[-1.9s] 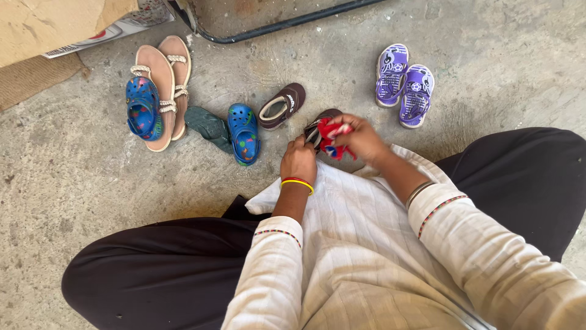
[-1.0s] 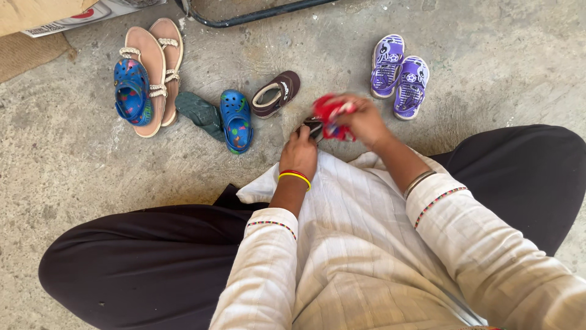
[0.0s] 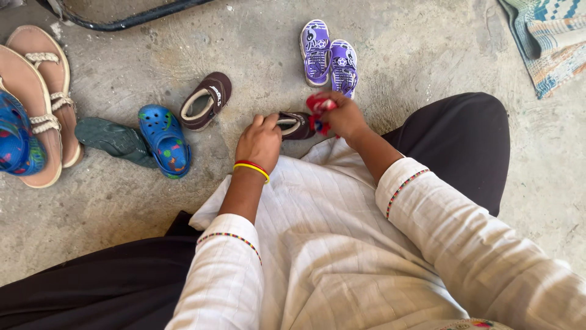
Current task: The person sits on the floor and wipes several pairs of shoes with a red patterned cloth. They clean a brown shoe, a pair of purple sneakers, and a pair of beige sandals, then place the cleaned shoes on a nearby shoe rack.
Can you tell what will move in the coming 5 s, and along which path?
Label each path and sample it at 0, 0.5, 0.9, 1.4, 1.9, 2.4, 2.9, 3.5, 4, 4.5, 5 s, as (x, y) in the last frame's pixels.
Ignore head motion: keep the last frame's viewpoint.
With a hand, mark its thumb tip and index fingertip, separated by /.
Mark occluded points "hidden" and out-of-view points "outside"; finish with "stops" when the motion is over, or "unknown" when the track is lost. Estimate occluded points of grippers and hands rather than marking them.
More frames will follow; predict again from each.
red patterned cloth: (320, 112) (317, 122) (326, 138) (319, 146) (323, 146) (321, 131) (309, 146) (330, 152) (327, 137) (322, 128) (315, 124)
small brown shoe: (295, 126) (299, 139) (308, 149) (304, 157) (300, 152) (307, 154) (288, 152) (306, 154) (309, 153) (305, 147) (299, 145)
left hand: (275, 135)/(275, 134) (280, 143)/(280, 145) (288, 156)/(288, 151) (296, 168)/(289, 159) (296, 164)/(288, 154) (297, 166)/(290, 154) (300, 165)/(290, 155) (299, 165)/(290, 151) (300, 164)/(292, 151) (289, 160)/(285, 146) (296, 162)/(289, 150)
right hand: (320, 117)/(314, 99) (321, 125)/(313, 106) (327, 133)/(319, 126) (322, 150)/(313, 143) (326, 142)/(319, 141) (322, 138)/(316, 126) (311, 150)/(301, 145) (336, 155)/(332, 151) (334, 137)/(325, 132) (327, 130)/(317, 120) (322, 130)/(313, 118)

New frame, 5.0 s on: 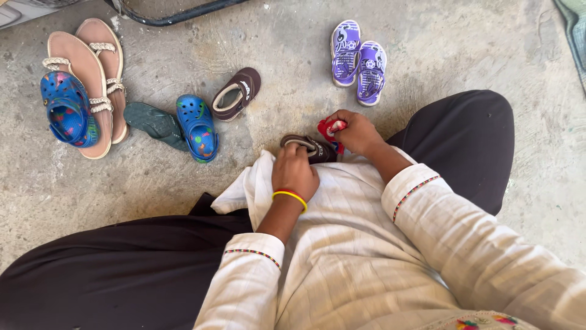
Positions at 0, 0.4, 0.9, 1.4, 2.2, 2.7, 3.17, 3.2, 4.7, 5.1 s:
red patterned cloth: (331, 130) (321, 140) (320, 120) (315, 130) (309, 125) (314, 126) (310, 124) (312, 126) (324, 136) (347, 103)
small brown shoe: (313, 149) (312, 152) (298, 135) (294, 134) (294, 129) (294, 127) (292, 128) (292, 128) (300, 127) (310, 117)
left hand: (308, 166)/(303, 154) (307, 139)/(293, 132) (286, 134)/(275, 118) (291, 133)/(266, 124) (301, 140)/(275, 117) (300, 141)/(276, 120) (299, 140)/(274, 123) (298, 140)/(273, 123) (301, 133)/(281, 116) (303, 117)/(297, 109)
right hand: (338, 136)/(330, 124) (325, 147)/(316, 135) (324, 132)/(318, 111) (320, 140)/(312, 123) (316, 139)/(306, 120) (316, 136)/(313, 118) (316, 135)/(313, 116) (315, 139)/(312, 120) (324, 144)/(321, 127) (350, 114)/(349, 96)

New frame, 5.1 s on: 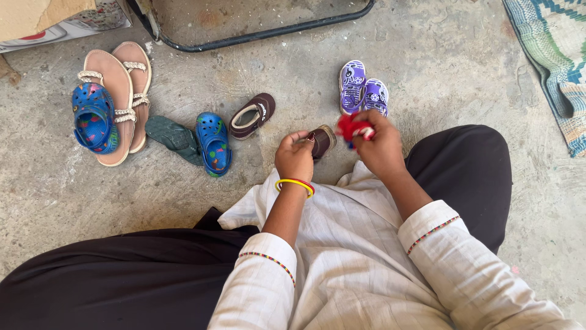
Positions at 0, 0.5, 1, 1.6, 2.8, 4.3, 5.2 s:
red patterned cloth: (353, 128) (329, 149) (323, 145) (302, 147) (318, 144) (316, 150) (314, 130)
small brown shoe: (318, 142) (309, 154) (301, 155) (287, 156) (294, 157) (301, 158) (275, 139)
left hand: (311, 141)/(306, 134) (299, 145)/(295, 134) (289, 154)/(286, 137) (276, 154)/(277, 146) (278, 158)/(276, 150) (305, 173)/(297, 159) (251, 155)/(241, 130)
right hand: (356, 138)/(355, 122) (339, 152)/(324, 141) (333, 150)/(321, 138) (313, 160)/(303, 143) (323, 150)/(314, 132) (318, 154)/(313, 139) (290, 164)/(280, 146)

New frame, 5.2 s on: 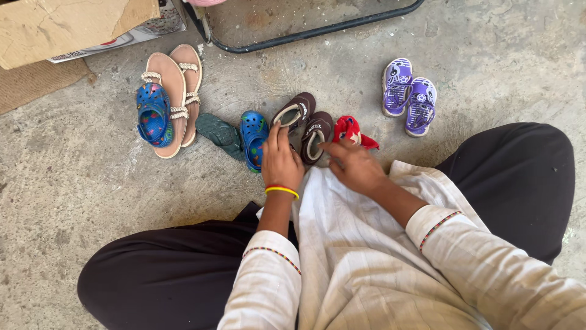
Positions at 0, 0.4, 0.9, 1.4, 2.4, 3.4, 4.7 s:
small brown shoe: (316, 138) (317, 137) (306, 87) (320, 119) (345, 109) hidden hidden
small brown shoe: (294, 113) (294, 114) (293, 115) (292, 116) (304, 126) hidden hidden
left hand: (293, 152)/(284, 128) (282, 137)/(282, 127) (325, 151)/(319, 133) (299, 152)/(299, 134) (305, 102)/(296, 88) unknown
right hand: (330, 163)/(321, 144) (310, 167)/(322, 155) (307, 129)/(318, 113) (325, 154)/(324, 135) (337, 115)/(345, 91) unknown

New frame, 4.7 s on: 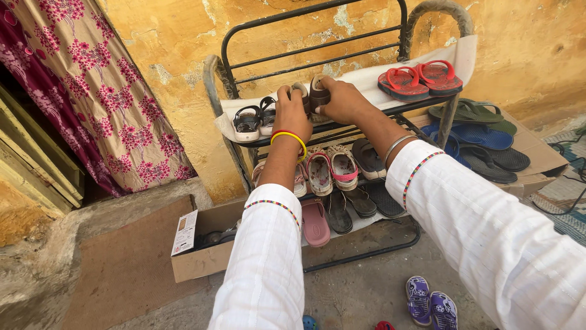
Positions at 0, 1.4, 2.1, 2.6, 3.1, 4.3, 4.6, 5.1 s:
red patterned cloth: (385, 325) (385, 325) outside outside outside (382, 285) (352, 328) (356, 304)
purple patterned child's sandal: (418, 300) (418, 300) (418, 300) (402, 304) (347, 326) (336, 326) (340, 329) (340, 329)
purple patterned child's sandal: (443, 312) (443, 312) (443, 312) (432, 322) (372, 328) (355, 327) stops
left hand: (304, 120)/(299, 92) outside/(320, 305) outside/(368, 323) outside/(402, 317) outside outside outside outside
right hand: (318, 112)/(321, 89) outside/(328, 296) outside outside outside (393, 288)/(389, 270) outside/(358, 328) (377, 310)/(365, 297)

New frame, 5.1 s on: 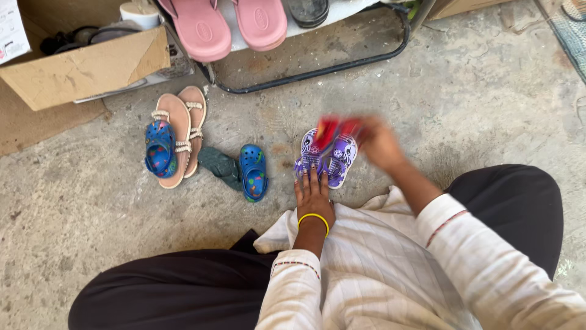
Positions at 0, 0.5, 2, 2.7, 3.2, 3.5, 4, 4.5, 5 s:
red patterned cloth: (335, 130) (351, 122) (380, 167) (361, 167) (427, 182) (387, 157) (362, 179) (369, 195) (369, 195)
purple patterned child's sandal: (342, 161) (342, 161) (342, 161) (331, 164) (332, 161) (332, 162) (332, 160) (331, 160) (333, 153)
left hand: (330, 200)/(322, 169) (326, 199)/(321, 169) (325, 200)/(323, 168) (324, 198)/(332, 178) (325, 207)/(331, 178) (326, 204)/(332, 176) (328, 204)/(330, 179) (312, 182)/(312, 176) (313, 176)/(312, 172)
right hand: (362, 137)/(349, 123) (363, 134)/(359, 123) (375, 158)/(370, 152) (365, 171)/(352, 142) (418, 148)/(437, 131) (388, 161)/(390, 134) (356, 178)/(362, 171) (366, 165)/(358, 148) (370, 159)/(349, 151)

